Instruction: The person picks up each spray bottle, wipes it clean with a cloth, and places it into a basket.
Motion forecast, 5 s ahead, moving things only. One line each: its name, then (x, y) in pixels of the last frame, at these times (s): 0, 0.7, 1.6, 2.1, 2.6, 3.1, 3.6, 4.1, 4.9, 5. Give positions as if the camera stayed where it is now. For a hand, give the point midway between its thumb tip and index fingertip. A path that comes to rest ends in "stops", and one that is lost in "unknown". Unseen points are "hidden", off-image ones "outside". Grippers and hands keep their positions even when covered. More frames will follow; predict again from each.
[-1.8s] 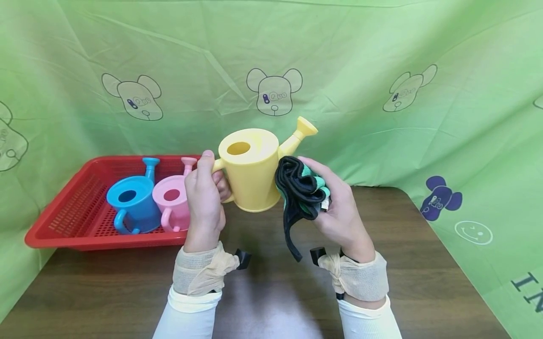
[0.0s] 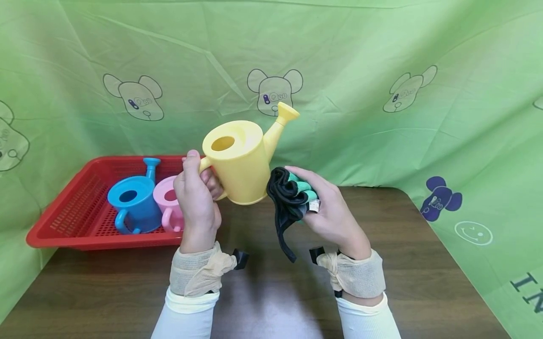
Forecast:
yellow watering can: (239, 163) (238, 162) (237, 161) (236, 160) (237, 160) (241, 161) (246, 163) (250, 166) (256, 168) (256, 168)
left hand: (203, 167) (203, 166) (201, 166) (201, 165) (203, 165) (210, 166) (217, 169) (223, 169) (230, 171) (231, 172)
right hand: (297, 187) (294, 188) (293, 191) (289, 193) (287, 194) (290, 192) (293, 189) (295, 185) (303, 179) (304, 178)

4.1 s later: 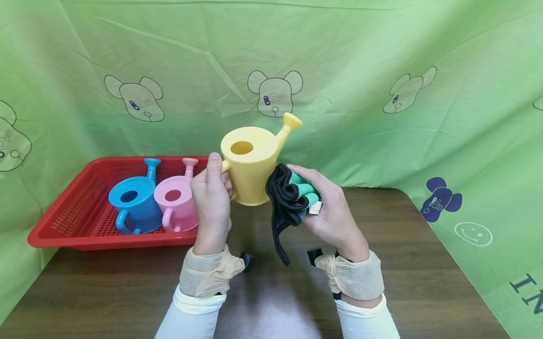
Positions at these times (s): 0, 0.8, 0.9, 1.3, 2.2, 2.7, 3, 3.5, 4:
green and black cloth: (291, 194) (298, 190) (299, 191) (301, 189) (301, 187) (285, 188) (284, 188) (281, 190) (277, 192)
right hand: (295, 186) (302, 180) (303, 179) (306, 177) (309, 174) (296, 175) (295, 176) (289, 179) (284, 181)

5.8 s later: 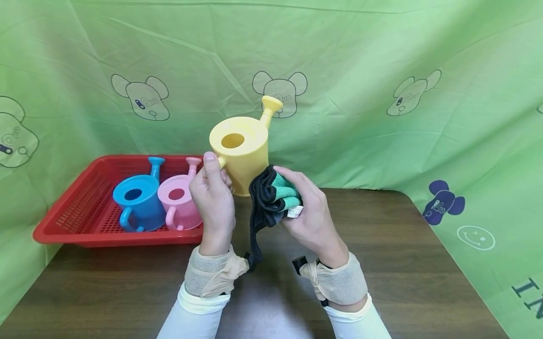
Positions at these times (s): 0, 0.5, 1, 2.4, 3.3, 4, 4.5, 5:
yellow watering can: (242, 155) (241, 155) (239, 154) (237, 155) (264, 154) (262, 158) (258, 159) (250, 157)
green and black cloth: (274, 196) (272, 198) (270, 201) (273, 203) (279, 194) (274, 200) (270, 206) (266, 210)
left hand: (220, 168) (219, 167) (218, 167) (214, 165) (252, 174) (250, 172) (245, 170) (232, 166)
right hand: (280, 187) (280, 190) (278, 193) (280, 194) (290, 183) (282, 190) (279, 194) (273, 200)

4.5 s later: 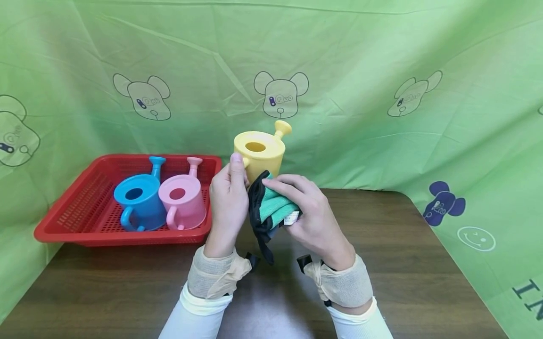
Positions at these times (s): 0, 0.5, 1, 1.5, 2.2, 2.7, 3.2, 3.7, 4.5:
yellow watering can: (260, 158) (252, 157) (240, 153) (235, 154) (235, 158) (249, 167) (263, 171) (264, 173) (263, 169)
green and black cloth: (271, 205) (268, 210) (267, 210) (278, 204) (295, 190) (315, 174) (334, 168) (331, 170) (327, 169)
left hand: (246, 170) (234, 165) (215, 162) (204, 162) (199, 164) (212, 167) (225, 174) stops
right hand: (281, 194) (275, 199) (275, 199) (288, 192) (305, 181) (326, 164) (347, 156) (345, 159) (337, 160)

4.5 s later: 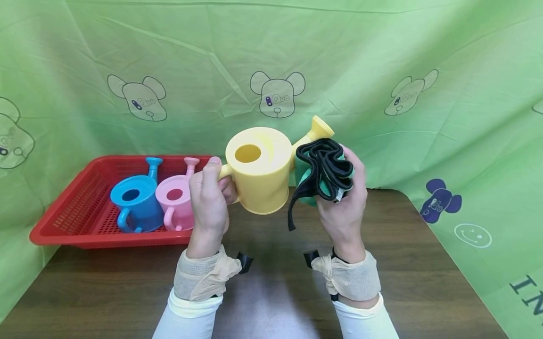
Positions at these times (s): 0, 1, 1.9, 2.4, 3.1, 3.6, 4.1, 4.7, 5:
yellow watering can: (260, 170) (252, 169) (249, 178) (253, 178) (260, 189) (260, 193) (255, 191) (247, 175) (244, 173)
green and black cloth: (324, 170) (309, 180) (317, 184) (323, 183) (341, 184) (332, 189) (322, 195) (345, 176) (355, 172)
left hand: (222, 178) (213, 176) (206, 176) (209, 177) (214, 178) (217, 176) (214, 171) (208, 172) (209, 172)
right hand: (333, 161) (317, 172) (320, 174) (321, 169) (346, 172) unknown

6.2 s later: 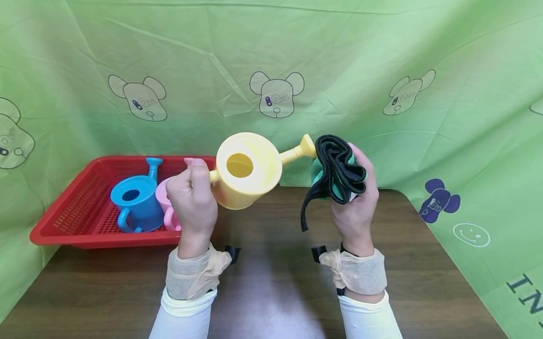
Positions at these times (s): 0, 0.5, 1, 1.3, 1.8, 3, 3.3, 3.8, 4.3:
yellow watering can: (246, 170) (246, 172) (245, 179) (244, 183) (237, 175) (228, 151) (230, 150) (239, 153) (242, 154)
green and black cloth: (338, 169) (336, 172) (337, 173) (338, 173) (341, 173) (284, 198) (279, 203) (289, 193) (300, 185)
left hand: (209, 177) (211, 184) (211, 190) (210, 192) (194, 177) (189, 165) (195, 165) (204, 167) (215, 172)
right hand: (345, 158) (344, 160) (345, 160) (346, 159) (348, 159) (288, 188) (282, 191) (296, 182) (310, 172)

